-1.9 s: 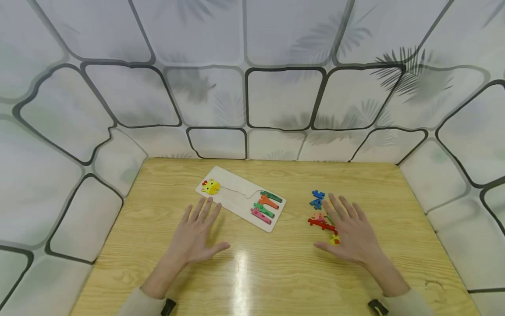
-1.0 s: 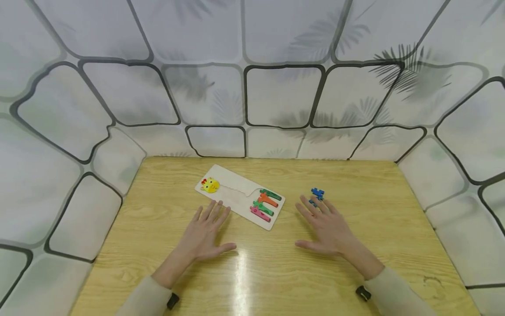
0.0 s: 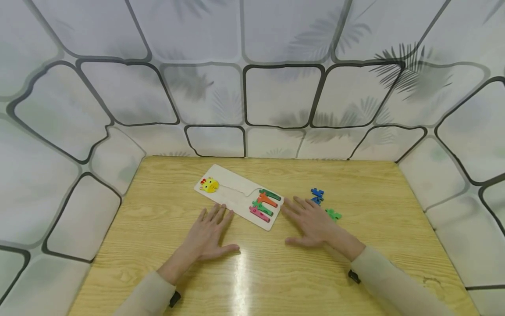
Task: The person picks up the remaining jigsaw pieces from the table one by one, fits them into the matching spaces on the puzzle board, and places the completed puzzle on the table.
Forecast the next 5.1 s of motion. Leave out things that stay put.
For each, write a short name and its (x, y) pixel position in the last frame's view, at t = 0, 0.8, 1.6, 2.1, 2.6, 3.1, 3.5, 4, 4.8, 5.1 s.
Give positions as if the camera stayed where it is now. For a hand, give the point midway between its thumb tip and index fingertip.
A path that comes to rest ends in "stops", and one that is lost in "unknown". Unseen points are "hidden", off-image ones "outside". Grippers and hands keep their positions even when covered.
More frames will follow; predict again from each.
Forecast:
wooden giraffe puzzle board: (239, 197) (240, 197) (244, 199) (247, 201) (250, 202) (255, 204) (258, 206) (262, 208) stops
right hand: (282, 222) (281, 220) (283, 229) (284, 235) (284, 243) (284, 251) (283, 259) (282, 267) (281, 237) (278, 230)

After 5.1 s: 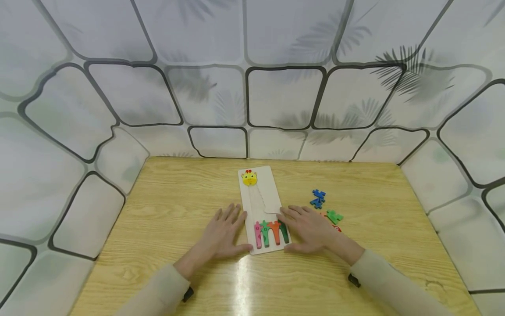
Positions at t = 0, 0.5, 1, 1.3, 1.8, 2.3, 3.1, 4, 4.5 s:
wooden giraffe puzzle board: (264, 209) (264, 208) (264, 210) (266, 213) (270, 216) (273, 220) stops
left hand: (250, 228) (251, 231) (251, 235) (253, 236) (255, 240) (257, 244) (259, 244) (255, 229) unknown
right hand: (279, 230) (277, 228) (278, 230) (280, 234) (282, 239) (285, 245) (286, 247) (300, 226) (308, 214)

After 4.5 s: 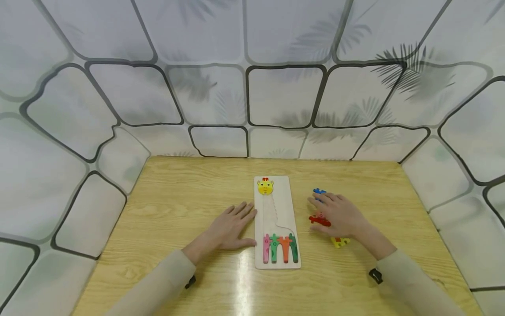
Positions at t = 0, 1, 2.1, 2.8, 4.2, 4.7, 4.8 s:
right hand: (309, 212) (319, 198) (316, 191) (316, 192) (311, 190) stops

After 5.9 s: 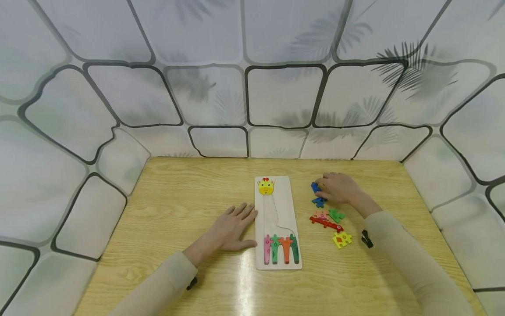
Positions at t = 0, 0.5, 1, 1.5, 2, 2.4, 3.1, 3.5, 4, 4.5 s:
blue jigsaw piece: (316, 187) (317, 187) (316, 188) (315, 189) (311, 191) (307, 191) (299, 193) (295, 195) (290, 197) (284, 200)
right hand: (315, 189) (317, 190) (317, 191) (315, 192) (311, 193) (307, 193) (300, 195) (295, 197) (290, 199) (284, 201)

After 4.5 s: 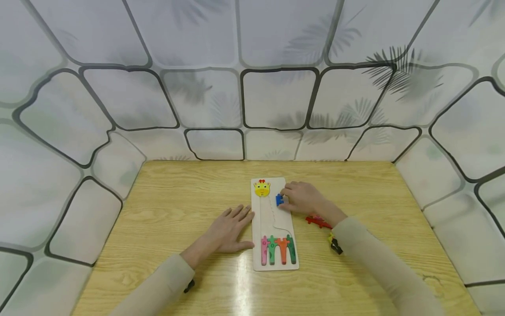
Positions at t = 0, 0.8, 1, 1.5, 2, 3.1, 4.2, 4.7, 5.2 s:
blue jigsaw piece: (280, 200) (273, 201) (272, 201) (269, 201) (267, 200) stops
right hand: (280, 202) (273, 202) (272, 202) (269, 201) (266, 201) stops

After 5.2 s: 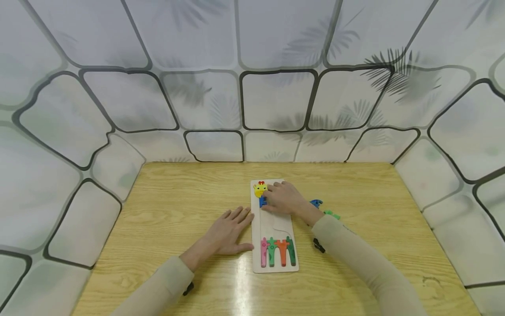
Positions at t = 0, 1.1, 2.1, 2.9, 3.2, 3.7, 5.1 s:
right hand: (264, 202) (275, 201) (287, 201) (297, 206) (301, 208) (308, 211) (314, 216)

